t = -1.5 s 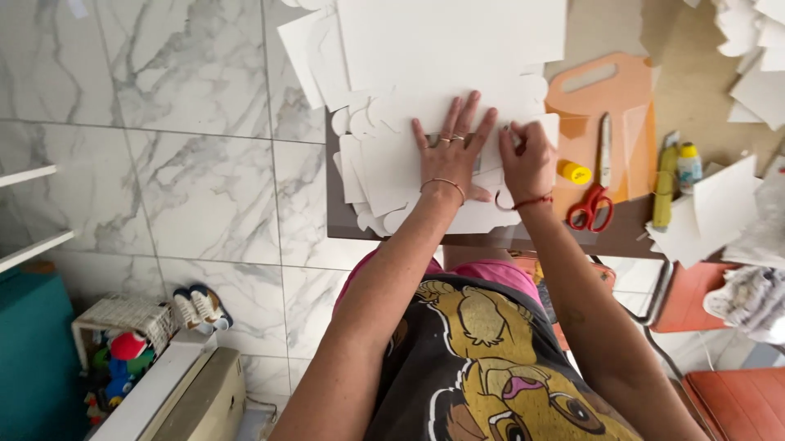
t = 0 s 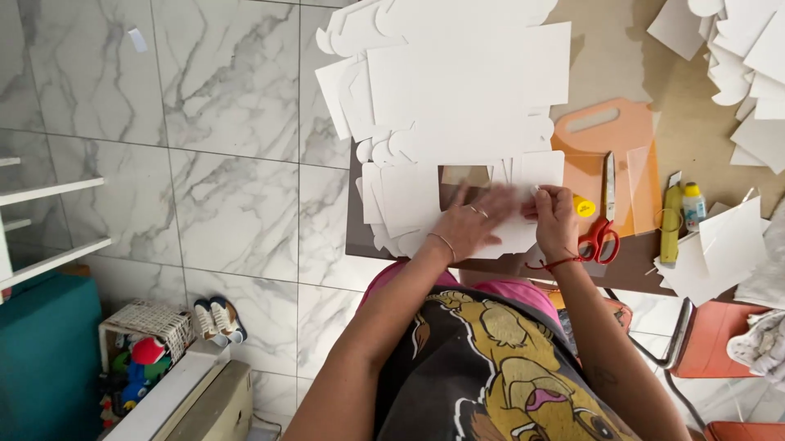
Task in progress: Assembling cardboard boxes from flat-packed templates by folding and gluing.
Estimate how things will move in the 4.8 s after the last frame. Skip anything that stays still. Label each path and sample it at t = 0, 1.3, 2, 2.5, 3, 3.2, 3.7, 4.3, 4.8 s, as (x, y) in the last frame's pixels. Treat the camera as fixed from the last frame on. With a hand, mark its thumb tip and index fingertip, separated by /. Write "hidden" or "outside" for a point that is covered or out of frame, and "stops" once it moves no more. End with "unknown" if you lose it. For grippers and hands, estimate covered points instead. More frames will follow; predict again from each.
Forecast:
small white eraser: (537, 191) (710, 212) (695, 226) (552, 199) (488, 153) (499, 149) (489, 151) (481, 154) (502, 161)
white cardboard box template: hidden outside (519, 97) (453, 135) stops
left hand: (502, 241)/(516, 204) (777, 53)/(726, 58) (389, 95)/(388, 83) (437, 193)/(423, 135) (442, 238)/(418, 158) (442, 237)/(415, 158) stops
right hand: (542, 193)/(540, 192) (719, 214)/(713, 207) (702, 226)/(702, 221) (544, 195)/(551, 189) (487, 152)/(484, 145) (493, 149)/(492, 143) (490, 151)/(488, 145) (478, 154)/(475, 148) (503, 166)/(505, 161)

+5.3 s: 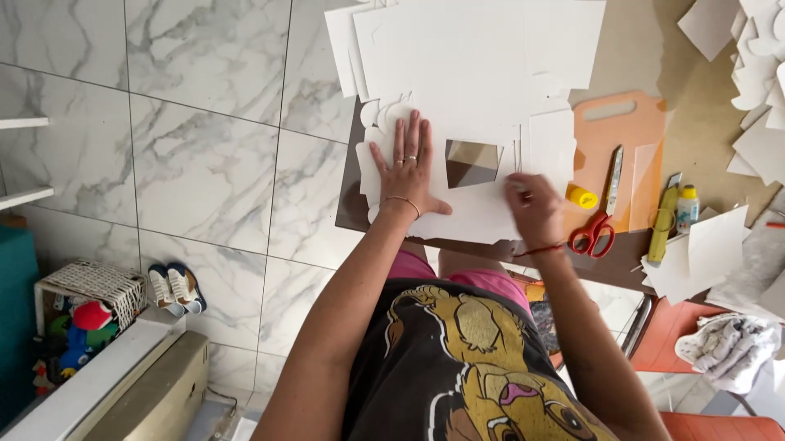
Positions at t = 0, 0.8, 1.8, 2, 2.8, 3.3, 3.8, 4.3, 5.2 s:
small white eraser: (515, 186) hidden hidden (555, 281) (432, 166) (424, 166) (425, 178) (424, 155) (480, 148)
white cardboard box template: hidden outside (776, 60) (640, 80) (463, 107) stops
left hand: (447, 215)/(425, 122) (452, 215)/(433, 124) (698, 108)/(650, 97) (558, 127)/(536, 115) (417, 222)/(403, 142) stops
right hand: (504, 185)/(505, 177) (665, 185)/(664, 177) (621, 199)/(618, 198) (546, 264)/(537, 265) (424, 171)/(434, 163) (417, 164)/(427, 170) (416, 178)/(426, 183) (418, 151)/(418, 148) (479, 140)/(479, 138)

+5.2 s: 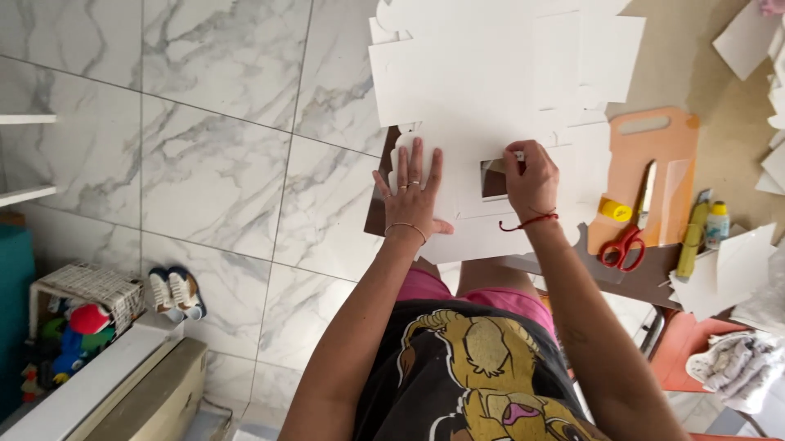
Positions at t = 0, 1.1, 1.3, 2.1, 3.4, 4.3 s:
small white eraser: (516, 156) (537, 153) (565, 147) hidden (756, 212) hidden
left hand: (451, 230)/(439, 148) (451, 229)/(441, 147) (452, 229)/(441, 147) (452, 228)/(441, 146) outside (675, 28)/(663, 24)
right hand: (516, 148)/(516, 146) (527, 151)/(529, 147) (560, 146)/(564, 143) (528, 171)/(541, 180) (758, 217)/(746, 212) outside/(778, 228)

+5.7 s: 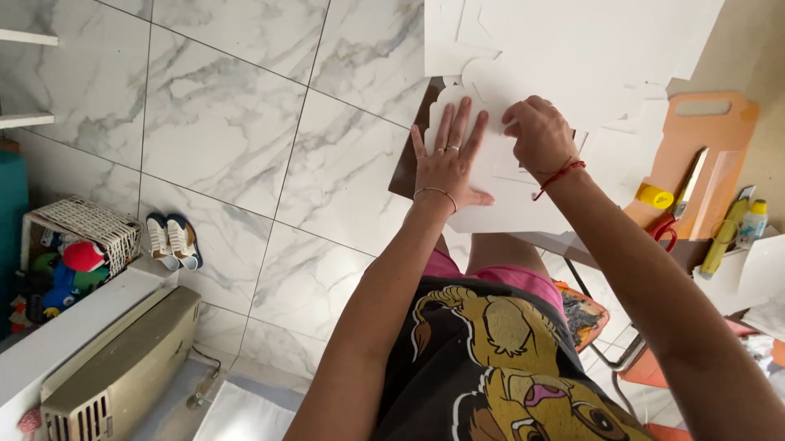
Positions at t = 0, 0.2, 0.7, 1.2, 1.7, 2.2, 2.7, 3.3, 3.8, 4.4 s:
small white eraser: (508, 124) (508, 121) (509, 115) (529, 140) (549, 166) (570, 193) (526, 185) (549, 186) (493, 178) (615, 181)
left hand: (491, 202)/(485, 111) (491, 203)/(484, 112) (491, 202)/(485, 112) (490, 205)/(486, 115) (492, 204)/(488, 114) (491, 202)/(486, 111) (488, 203)/(487, 111) (490, 201)/(487, 110) (489, 200)/(487, 110) (500, 192)/(510, 111)
right hand: (513, 121)/(510, 121) (513, 117)/(510, 121) (517, 123)/(505, 123) (505, 145)/(498, 148) (513, 144)/(501, 146) (563, 188)/(565, 182) (525, 181)/(526, 176) (535, 184)/(539, 182) (495, 177)/(497, 176) (616, 182)/(621, 174)

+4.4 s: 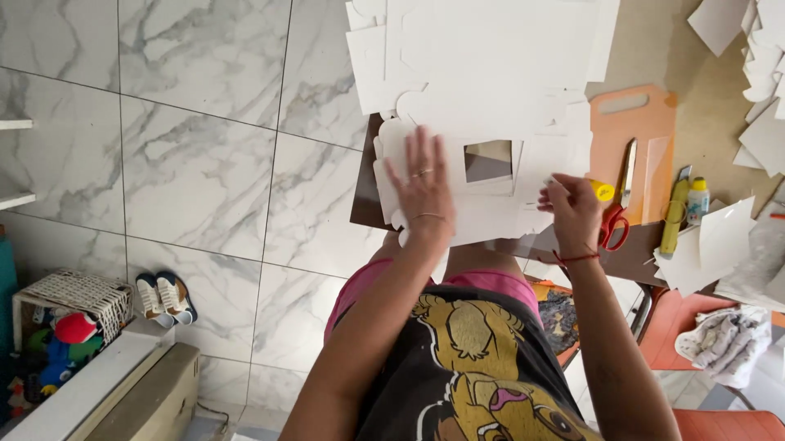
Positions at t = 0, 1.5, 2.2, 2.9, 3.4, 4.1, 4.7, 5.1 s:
small white eraser: (552, 183) (534, 146) (543, 156) (609, 176) (666, 192) (742, 209) hidden hidden
white cardboard box template: hidden hidden hidden hidden outside outside (630, 98) (484, 95)
left hand: (452, 209)/(441, 136) (498, 210)/(530, 121) (487, 197)/(467, 112) (452, 210)/(426, 122) (557, 154)/(560, 118) outside (478, 64)/(480, 43) (402, 79)/(387, 22)
right hand: (552, 184)/(557, 175) (518, 148)/(534, 158) (530, 150)/(540, 153) (500, 142)/(509, 141) (666, 189)/(660, 191) (743, 206)/(734, 205) (705, 211)/(703, 200) (572, 255)/(575, 272)

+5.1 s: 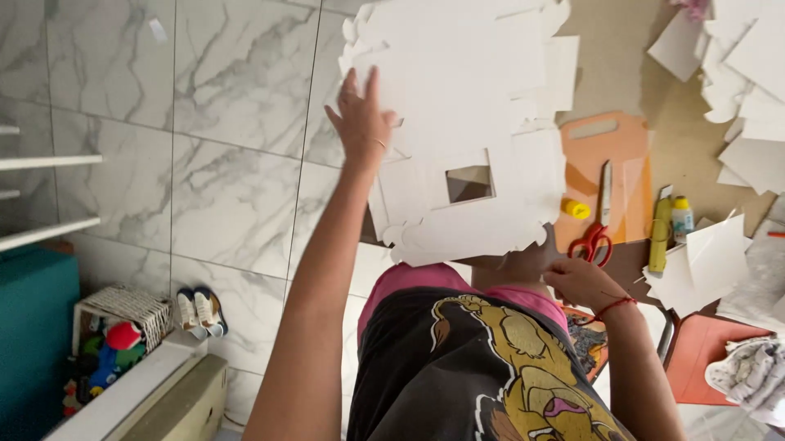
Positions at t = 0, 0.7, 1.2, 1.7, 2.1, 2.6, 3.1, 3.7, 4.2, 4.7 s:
small white eraser: hidden (526, 204) (482, 209) (641, 245) (689, 249) (710, 246) (702, 243) (678, 247) (566, 206) (510, 194)
white cardboard box template: hidden hidden hidden hidden outside outside outside (561, 103) (455, 144) (453, 152)
left hand: (388, 118)/(372, 73) (430, 235)/(404, 168) (431, 234)/(405, 167) (564, 283)/(535, 277) (707, 128)/(700, 111) (746, 65)/(715, 53) (755, 72)/(725, 65) (426, 80)/(420, 66) (414, 190)/(400, 142) (472, 237)/(462, 159)
right hand: (544, 272)/(548, 289) (518, 202)/(522, 198) (476, 207)/(478, 204) (634, 240)/(633, 242) (686, 244)/(684, 242) (710, 239)/(704, 238) (701, 236)/(695, 236) (675, 243)/(672, 242) (562, 205)/(562, 202) (503, 190)/(512, 189)

